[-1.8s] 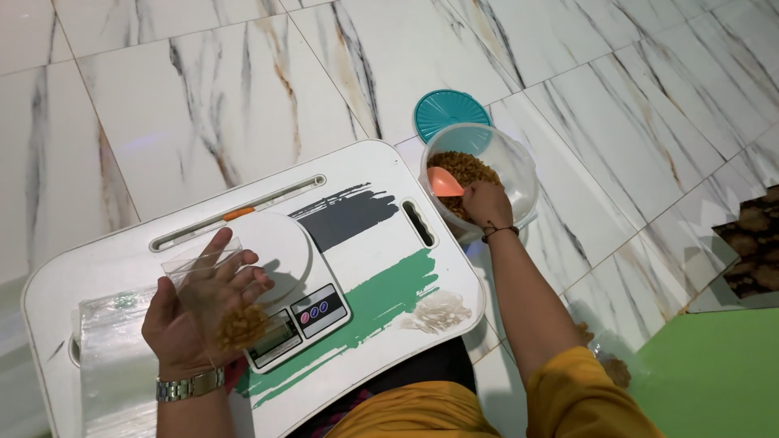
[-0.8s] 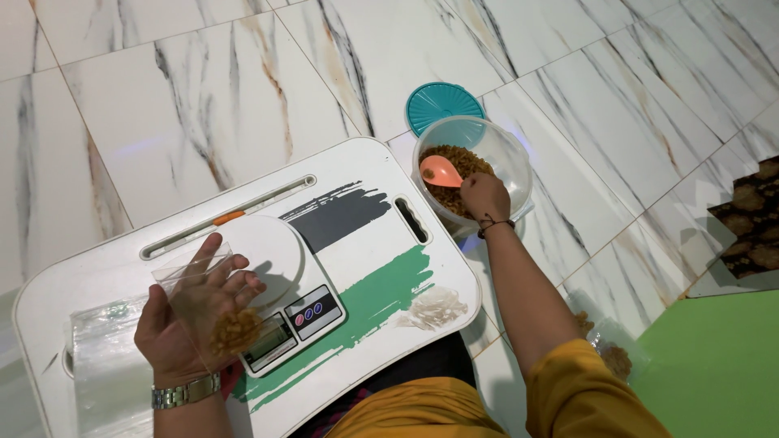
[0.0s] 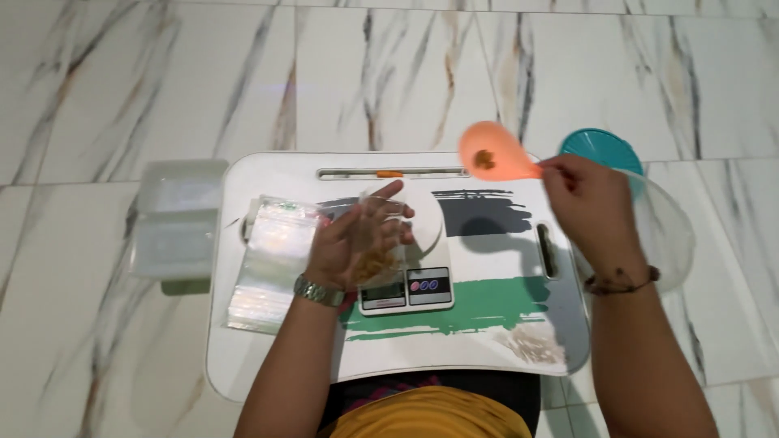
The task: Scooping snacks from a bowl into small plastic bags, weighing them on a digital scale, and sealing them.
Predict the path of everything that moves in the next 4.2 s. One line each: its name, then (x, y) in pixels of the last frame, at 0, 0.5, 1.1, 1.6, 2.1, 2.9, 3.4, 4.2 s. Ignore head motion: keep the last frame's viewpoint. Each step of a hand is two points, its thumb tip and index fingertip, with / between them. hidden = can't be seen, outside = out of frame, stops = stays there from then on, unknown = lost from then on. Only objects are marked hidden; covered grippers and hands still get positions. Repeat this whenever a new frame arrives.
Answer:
orange plastic spoon: (514, 162) (418, 174) (617, 225) (597, 249) (592, 249) (612, 259) stops
small clear plastic snack bag: (377, 243) (377, 245) (370, 241) (378, 244) (379, 241) (401, 225) (406, 210) (414, 217)
left hand: (352, 202)/(398, 182) (354, 196)/(399, 192) (331, 197)/(396, 178) (336, 197)/(405, 185) (348, 197)/(407, 194) (405, 218)/(397, 201) (414, 235)/(405, 208) (409, 228)/(403, 225)
right hand: (550, 178)/(540, 171) (459, 169)/(452, 165) (637, 248)/(635, 240) (613, 258)/(608, 270) (606, 246)/(604, 235) (409, 240)/(408, 217) (412, 238)/(410, 238) (431, 221)/(423, 233)

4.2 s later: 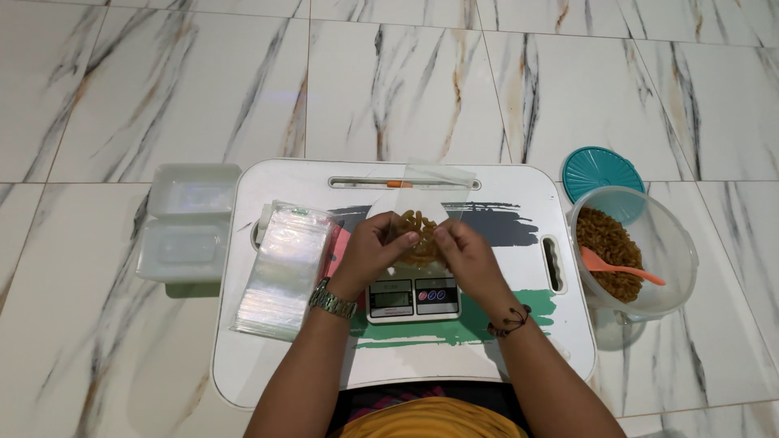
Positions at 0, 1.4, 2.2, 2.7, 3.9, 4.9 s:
left hand: (418, 236)/(411, 233) (412, 230)/(406, 223) (405, 222)/(406, 232) (402, 218)/(402, 230) (333, 197)/(354, 203) (339, 197)/(357, 204)
right hand: (439, 229)/(430, 242) (468, 222)/(462, 208) (467, 238)/(460, 220) (450, 241)/(460, 221) (495, 217)/(483, 212) (469, 239)/(471, 223)

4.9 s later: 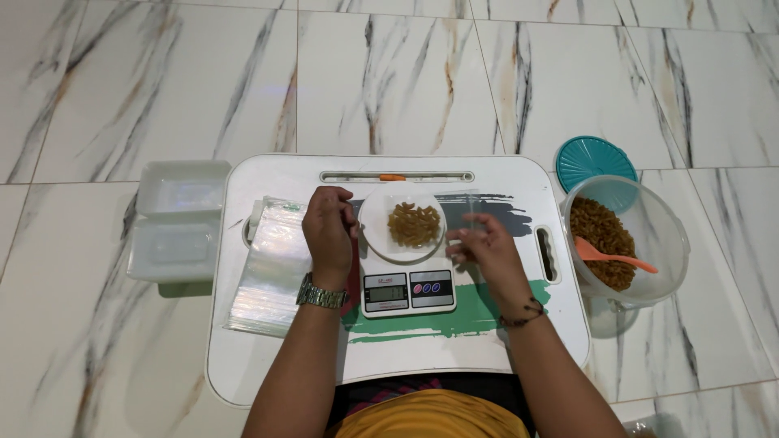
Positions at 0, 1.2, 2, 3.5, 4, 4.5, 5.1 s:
small clear plastic snack bag: (420, 224) (413, 228) (426, 231) (666, 428) (666, 430) (666, 430) hidden
left hand: (330, 193)/(349, 199) (409, 233)/(410, 204) (413, 234)/(411, 206) unknown
right hand: (462, 233)/(464, 218) (480, 214)/(460, 214) (450, 242)/(460, 208) (657, 421)/(650, 409) (643, 418)/(649, 405) (716, 380)/(734, 368) (432, 229)/(429, 204)

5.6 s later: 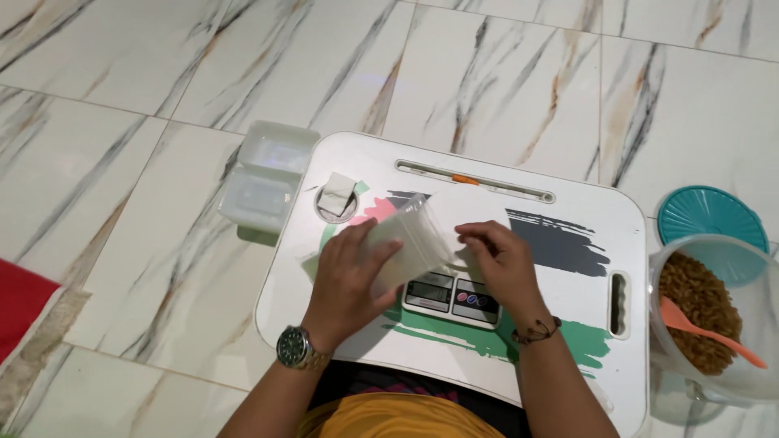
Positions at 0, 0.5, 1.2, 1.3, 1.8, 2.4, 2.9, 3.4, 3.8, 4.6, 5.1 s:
stack of empty clear plastic bags: (389, 249) (404, 259) (386, 248) (385, 249) (394, 250) (331, 228) (327, 240) stops
small clear plastic snack bag: hidden hidden (447, 221) (446, 221) (439, 227) (473, 196) (422, 218) (434, 217) (430, 217) (429, 218) (437, 221)
left hand: (396, 283)/(400, 240) (401, 289)/(421, 251) (387, 282)/(393, 243) (389, 282)/(396, 241) (391, 283)/(406, 239) (357, 245)/(328, 206) (448, 252)/(432, 236) (439, 245)/(439, 245) (445, 252)/(441, 244) (436, 249)/(435, 250) (439, 247)/(434, 261)
right hand: (466, 240)/(456, 231) (449, 258)/(448, 253) (483, 225)/(483, 223) (472, 233)/(478, 221) (466, 235)/(460, 234) (497, 221)/(505, 212) (441, 255)/(442, 244) (450, 244)/(447, 239) (451, 240)/(446, 240) (445, 247)/(439, 253) (453, 240)/(444, 266)

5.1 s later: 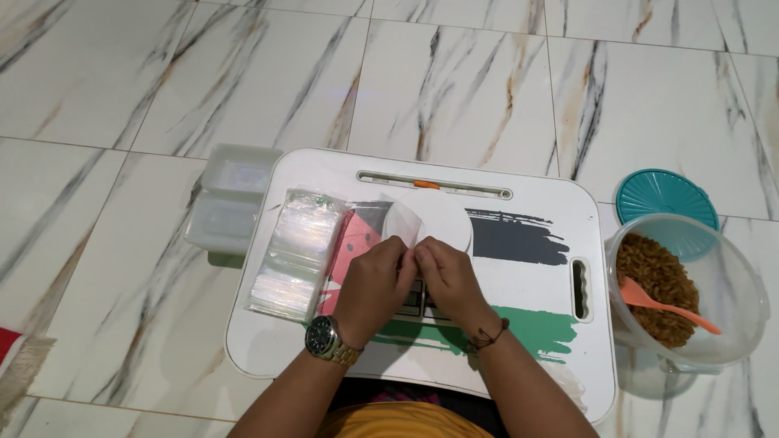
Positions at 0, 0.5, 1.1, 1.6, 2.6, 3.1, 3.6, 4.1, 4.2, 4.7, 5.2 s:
orange plastic spoon: (662, 307) (662, 307) (662, 307) (662, 307) (662, 307) (662, 307) (662, 307) (662, 307) (662, 307) (622, 289) (636, 273)
small clear plastic snack bag: (403, 226) (402, 230) (409, 249) (414, 253) (411, 247) (417, 247) (420, 257) (400, 243) (376, 235) (378, 204) (390, 207)
left hand: (407, 251)/(404, 265) (397, 249)/(394, 265) (424, 287)/(415, 216) (417, 288)/(418, 217) (379, 244)/(380, 216) (388, 259)/(389, 210) (419, 274)/(420, 230) (412, 266)/(393, 221) (394, 261)/(377, 207) (359, 206)/(410, 179) (368, 206)/(427, 187)
right hand: (420, 243)/(414, 269) (416, 248)/(417, 261) (427, 254)/(412, 260) (414, 267)/(409, 263) (418, 270)/(423, 238) (426, 264)/(428, 235) (417, 273)/(417, 247) (473, 258)/(466, 232) (534, 246)/(535, 225) (646, 306)/(645, 315) (661, 291)/(655, 306)

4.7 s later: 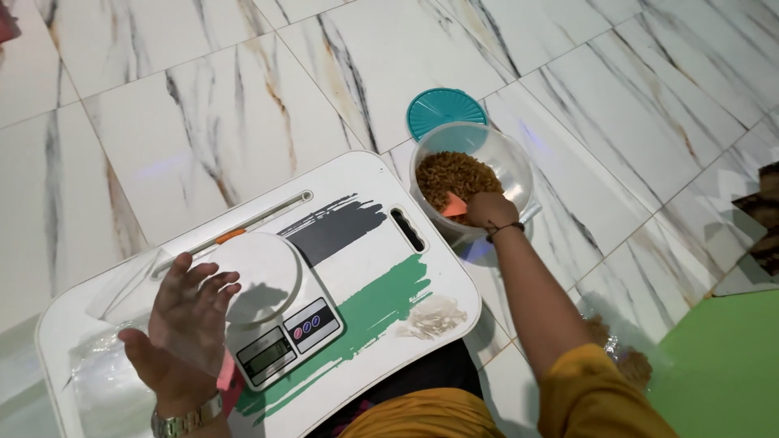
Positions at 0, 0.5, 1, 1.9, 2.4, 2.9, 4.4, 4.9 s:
orange plastic spoon: (456, 207) (455, 191) (460, 183) (467, 177) (426, 178) (216, 249) (469, 206) (467, 217)
small clear plastic snack bag: (161, 310) (178, 303) (169, 304) (179, 299) (184, 329) (228, 319) (207, 309) (229, 306)
left hand: (125, 336)/(189, 256) (142, 325)/(212, 253) (125, 325)/(197, 253) (147, 315)/(205, 252) (153, 325)/(176, 256) (186, 320)/(231, 258) (148, 316)/(194, 247) (170, 290)/(223, 250)
right hand: (477, 210)/(481, 216) (476, 194)/(480, 206) (479, 189)/(478, 195) (486, 186)/(487, 195) (454, 178)/(458, 178) (267, 223)/(279, 216) (490, 200)/(490, 201) (394, 203)/(392, 191)

